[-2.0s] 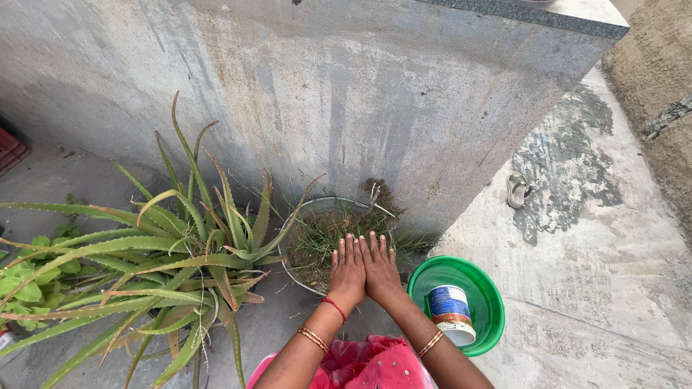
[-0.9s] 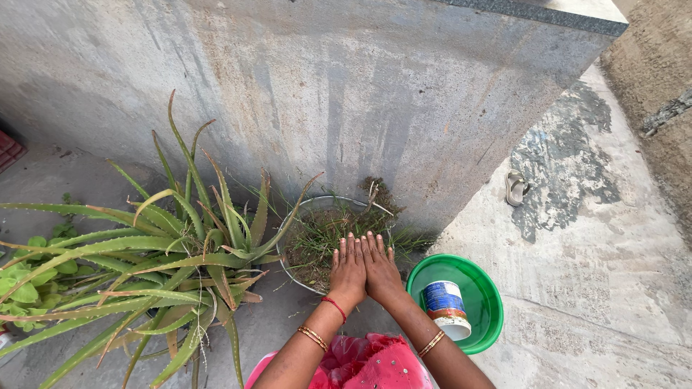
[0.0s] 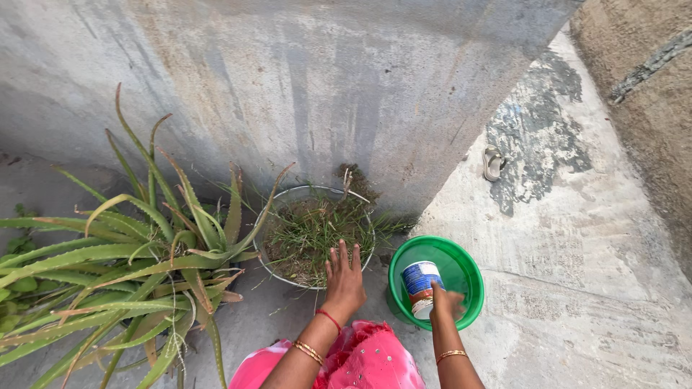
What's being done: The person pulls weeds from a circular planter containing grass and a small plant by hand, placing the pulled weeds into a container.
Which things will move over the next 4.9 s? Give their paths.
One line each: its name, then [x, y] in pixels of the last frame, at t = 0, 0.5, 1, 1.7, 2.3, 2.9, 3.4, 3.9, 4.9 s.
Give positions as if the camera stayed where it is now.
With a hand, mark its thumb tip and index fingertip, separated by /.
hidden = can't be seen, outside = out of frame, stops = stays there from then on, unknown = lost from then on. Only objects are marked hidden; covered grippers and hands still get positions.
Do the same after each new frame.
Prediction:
small white paint tub with blue and red label: [424, 289] [419, 292] [426, 250] [268, 264] [246, 222] [205, 244] [214, 246] [213, 244] [213, 214]
left hand: [356, 286]/[354, 244] [350, 312]/[346, 273] [347, 299]/[332, 278] [230, 280]/[248, 254] [225, 241]/[225, 209] [172, 273]/[208, 244] [178, 275]/[217, 247] [181, 270]/[221, 241] [205, 236]/[198, 210]
right hand: [429, 276]/[467, 291] [430, 287]/[453, 288] [422, 253]/[427, 234] [333, 225]/[318, 228] [322, 194]/[315, 192] [303, 129]/[301, 135] [338, 161]/[337, 168] [314, 151]/[313, 167] [307, 175]/[301, 172]

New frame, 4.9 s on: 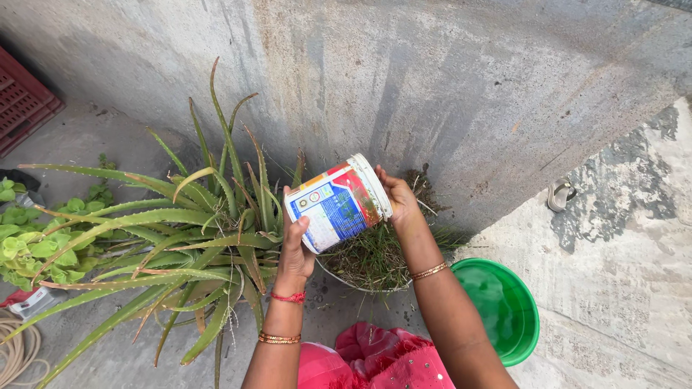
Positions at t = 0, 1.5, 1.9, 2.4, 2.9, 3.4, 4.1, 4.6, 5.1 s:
small white paint tub with blue and red label: [337, 204] [354, 213] [321, 203] [319, 215] [338, 216] [323, 204] [358, 208] [358, 202] [320, 214]
left hand: [303, 220]/[288, 190] [327, 221]/[302, 193] [273, 221]/[294, 197] [272, 231]/[296, 209] [301, 226]/[311, 207] [274, 222]/[296, 198] [332, 218]/[303, 190] [318, 210]/[318, 184] [270, 227]/[297, 207]
right hand: [382, 172]/[378, 168] [386, 192]/[373, 191] [366, 160]/[363, 159] [393, 141]/[390, 142] [387, 180]/[383, 182] [387, 156]/[386, 156] [392, 189]/[379, 189] [407, 172]/[401, 171] [380, 152]/[378, 151]

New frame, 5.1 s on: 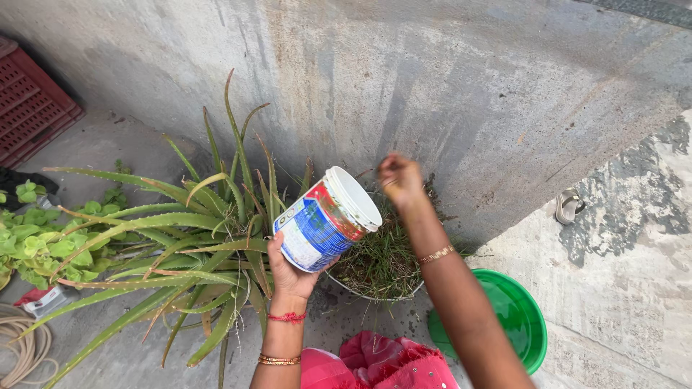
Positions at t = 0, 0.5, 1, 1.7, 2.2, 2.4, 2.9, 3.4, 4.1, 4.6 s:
small white paint tub with blue and red label: [325, 220] [342, 225] [368, 216] [325, 224] [356, 227] [378, 228] [339, 217] [349, 226] [380, 221] [331, 240]
left hand: [276, 232]/[303, 213] [296, 234]/[317, 218] [349, 227]/[314, 194] [280, 239]/[302, 218] [323, 236]/[313, 211] [359, 234]/[327, 201] [295, 228]/[312, 211] [309, 230]/[324, 217] [359, 230]/[325, 195] [291, 248]/[304, 235]
right hand: [386, 161]/[384, 160] [415, 208]/[409, 205] [390, 189]/[374, 188] [395, 150]/[388, 143] [420, 206]/[408, 201] [398, 203]/[385, 202] [404, 171]/[398, 173] [435, 173]/[424, 180] [405, 190]/[392, 190] [416, 176]/[407, 171]

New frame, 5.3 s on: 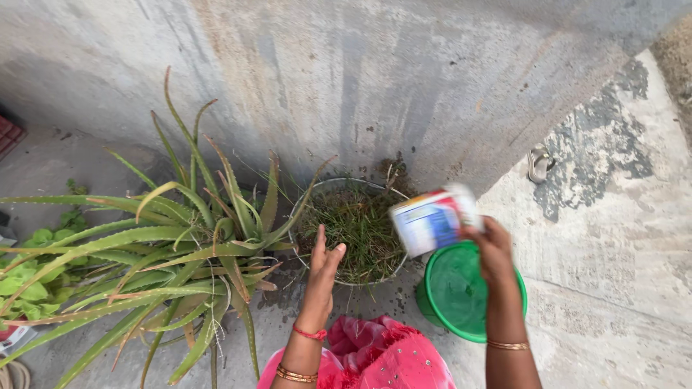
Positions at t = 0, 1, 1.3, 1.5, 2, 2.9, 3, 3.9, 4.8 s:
small white paint tub with blue and red label: [436, 219] [489, 314] [522, 298] [503, 262] [338, 264] [310, 254] [299, 255] stops
left hand: [340, 248]/[320, 227] [358, 277]/[353, 258] [374, 287]/[369, 265] [389, 291]/[385, 267] [292, 274]/[325, 253] [272, 263]/[286, 232] [261, 266]/[276, 233] [260, 266]/[275, 233] [267, 266]/[278, 232]
right hand: [467, 230]/[468, 220] [501, 307]/[512, 308] [526, 298]/[535, 291] [507, 280]/[510, 270] [354, 290]/[350, 283] [366, 187]/[357, 192] [358, 174]/[350, 179] [302, 258]/[305, 260] [312, 257]/[317, 255]

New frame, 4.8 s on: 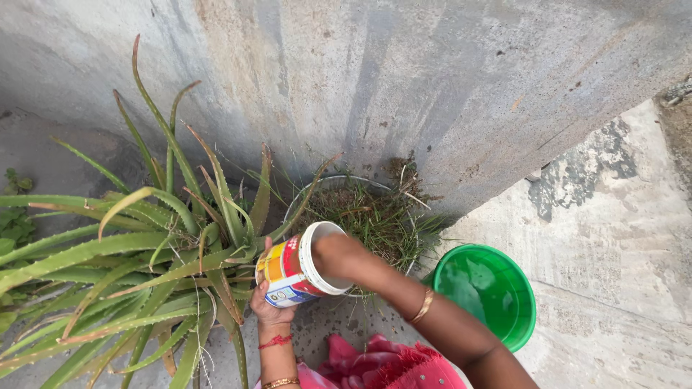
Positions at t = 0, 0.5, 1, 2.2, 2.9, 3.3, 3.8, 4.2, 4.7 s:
small white paint tub with blue and red label: [304, 265] [294, 263] [298, 262] [284, 265] [286, 265] [285, 263] [289, 261] [286, 261] [315, 255]
left hand: [266, 283]/[270, 239] [253, 283]/[258, 239] [255, 282]/[262, 238] [242, 291]/[249, 247] [244, 289]/[251, 244] [243, 286]/[249, 245] [248, 283]/[252, 243] [242, 285]/[250, 245] [275, 274]/[278, 234]
right hand: [314, 263]/[319, 260] [339, 180]/[341, 184] [307, 219]/[322, 227] [327, 150]/[328, 173] [282, 263]/[288, 259] [341, 161]/[335, 168] [288, 256]/[284, 250] [348, 163]/[341, 168] [318, 260]/[312, 249]

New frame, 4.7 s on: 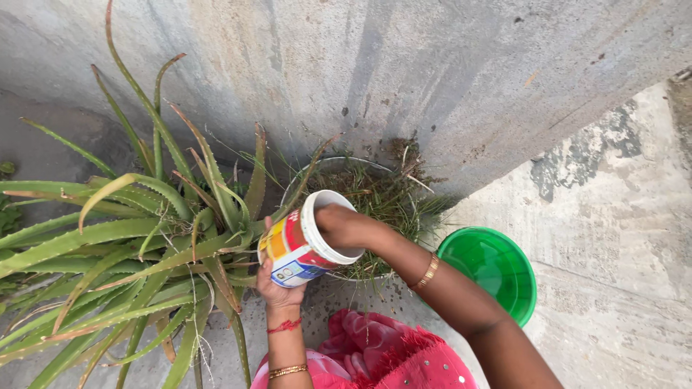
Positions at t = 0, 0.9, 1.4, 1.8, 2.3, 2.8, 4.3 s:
small white paint tub with blue and red label: [309, 240] [339, 232] [325, 232] [320, 235] [292, 237] [285, 240] [287, 232]
left hand: [267, 261]/[270, 218] [303, 255]/[301, 206] [285, 255]/[284, 208] [283, 257]/[279, 210] [251, 267]/[247, 218] [247, 270]/[240, 221] [253, 266]/[229, 217]
right hand: [312, 245]/[306, 233] [342, 236]/[332, 224] [397, 190]/[395, 201] [324, 241]/[316, 226] [381, 142]/[369, 148] [285, 238]/[278, 228] [346, 174]/[344, 172]

